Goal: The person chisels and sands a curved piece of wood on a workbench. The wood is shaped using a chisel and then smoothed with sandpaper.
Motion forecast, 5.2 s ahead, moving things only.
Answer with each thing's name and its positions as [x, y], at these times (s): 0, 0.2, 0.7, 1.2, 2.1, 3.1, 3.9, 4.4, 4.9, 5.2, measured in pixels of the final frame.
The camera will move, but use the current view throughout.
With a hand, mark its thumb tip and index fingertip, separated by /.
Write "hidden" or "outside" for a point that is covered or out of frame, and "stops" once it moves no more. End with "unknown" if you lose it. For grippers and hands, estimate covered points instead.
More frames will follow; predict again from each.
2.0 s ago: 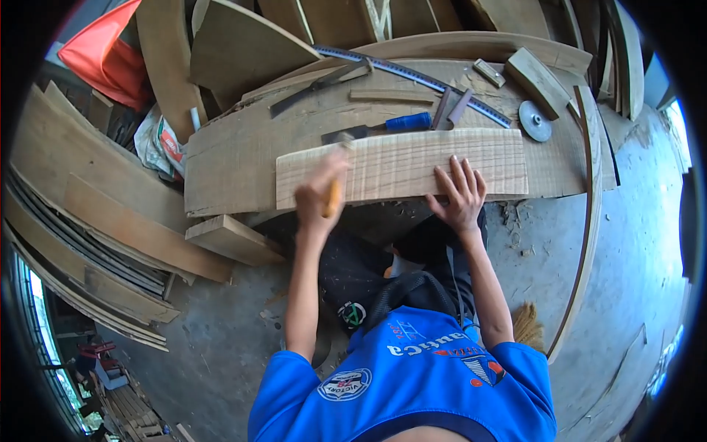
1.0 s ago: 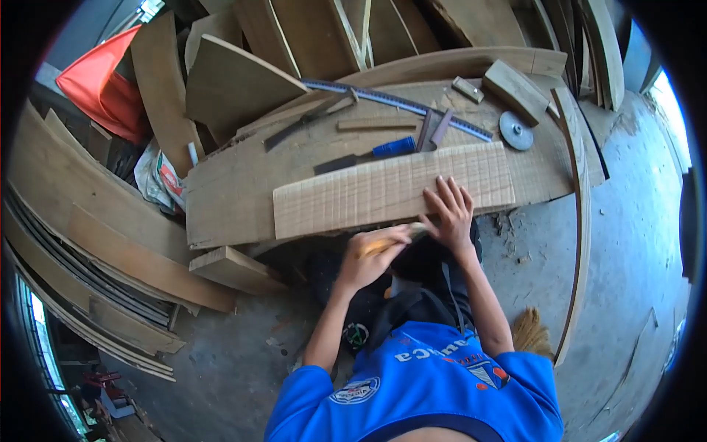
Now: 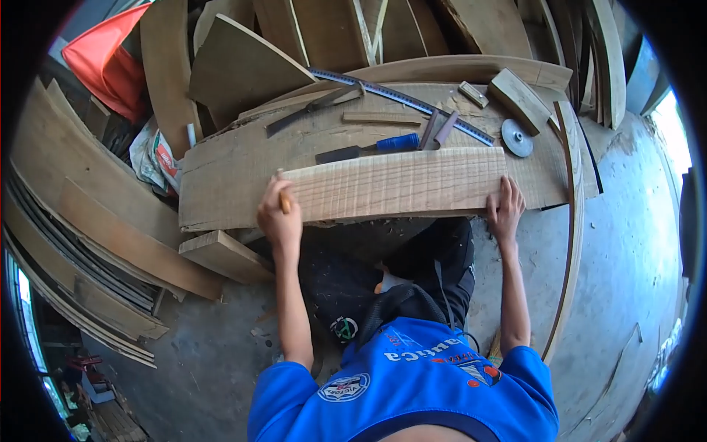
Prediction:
curved light wooden board: [393, 183] [390, 183] [397, 184] [398, 183] [403, 182] [399, 184] [386, 185] [369, 190] [376, 187] [377, 190]
paintbrush with orange handle: [283, 193] [298, 189] [476, 215] [346, 178] [406, 173] [498, 199] [294, 244] [335, 150] [335, 130] [331, 131]
left hand: [286, 185]/[288, 183] [304, 185]/[299, 186] [476, 218]/[482, 213] [358, 188]/[368, 184] [413, 181]/[418, 179] [506, 209]/[504, 208] [298, 237]/[301, 235] [333, 147]/[339, 142] [344, 130]/[341, 116] [411, 235]/[426, 200]
right hand: [491, 197]/[502, 180] [493, 198]/[506, 180] [513, 194]/[512, 183] [512, 195]/[512, 184] [511, 196]/[511, 185] [516, 198]/[512, 188] [504, 195]/[505, 184] [487, 203]/[489, 191] [488, 205]/[490, 192] [482, 162]/[475, 142]

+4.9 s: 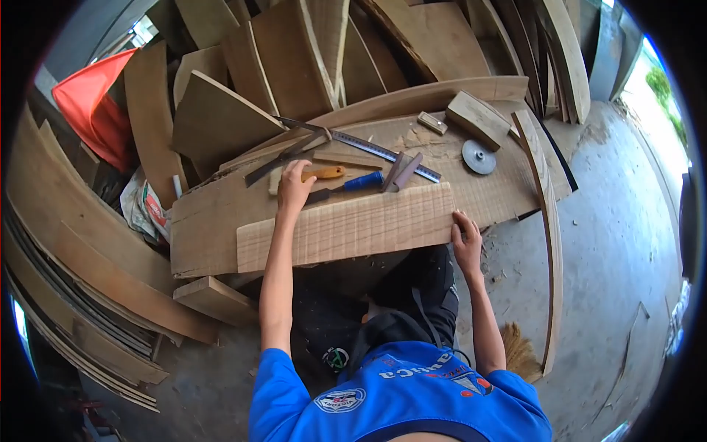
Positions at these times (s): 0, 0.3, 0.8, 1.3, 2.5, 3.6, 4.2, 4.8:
curved light wooden board: [348, 225] [348, 228] [343, 232] [338, 220] [333, 212] [313, 228] [309, 225] [319, 220]
folded dark red sandpaper: [402, 171] [402, 171] [469, 178] [427, 201] [413, 184] [414, 190] [414, 176] [415, 190]
left hand: [313, 176]/[309, 163] [385, 266]/[394, 231] [356, 250]/[373, 233] [355, 222]/[347, 200] [361, 209]/[343, 195] [377, 207]/[372, 192] stops
right hand: [455, 226]/[456, 214] [443, 187]/[433, 169] [459, 186]/[467, 181] [433, 197]/[423, 207] [419, 196]/[412, 181] [417, 194]/[406, 174] [431, 162]/[404, 143] [424, 176]/[397, 163]

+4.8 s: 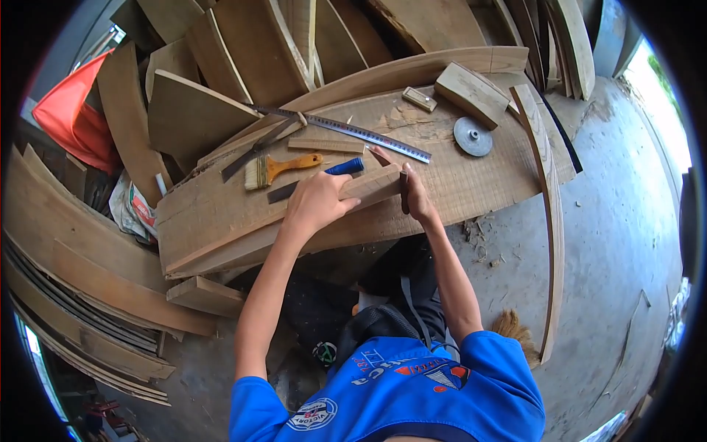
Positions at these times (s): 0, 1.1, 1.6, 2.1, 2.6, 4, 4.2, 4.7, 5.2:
folded dark red sandpaper: [398, 179] [397, 173] [406, 191] [419, 193] [413, 170] [415, 176] [416, 193] [412, 181] [414, 186]
right hand: [406, 164]/[376, 149] [406, 175]/[392, 147] [408, 183]/[398, 170] [436, 185]/[410, 180] [429, 179]/[413, 172] [415, 195]/[410, 207] [412, 207]/[407, 221] [412, 201]/[409, 218] [419, 198]/[420, 220]

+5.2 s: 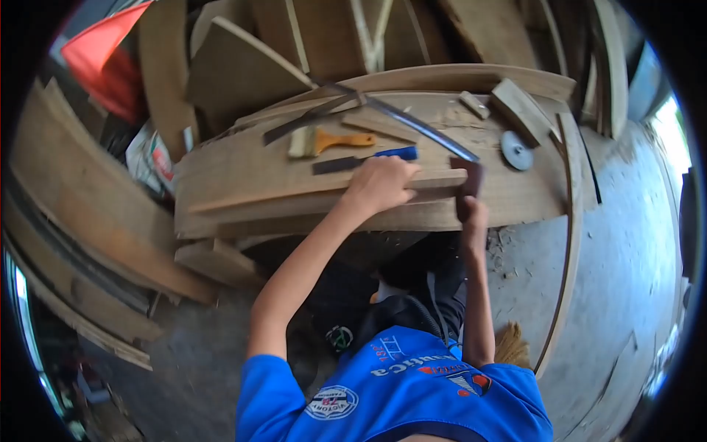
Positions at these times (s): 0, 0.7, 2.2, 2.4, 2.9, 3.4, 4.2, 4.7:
curved light wooden board: [331, 193] [322, 202] [338, 212] [344, 210] [354, 197] [363, 201] stops
folded dark red sandpaper: [468, 183] [479, 170] [463, 192] [472, 184] [474, 182] [463, 192] stops
left hand: [413, 195]/[407, 182] [411, 195]/[404, 181] [459, 183]/[451, 176] [457, 180]/[447, 174] [458, 181]/[447, 178] [469, 197]/[454, 173] [441, 201]/[435, 191] [446, 201]/[438, 189]
right hand: [471, 196]/[467, 216] [479, 192]/[465, 189] [460, 204]/[452, 216] [467, 204]/[458, 219] [469, 200]/[458, 216] [462, 210]/[451, 218] stops

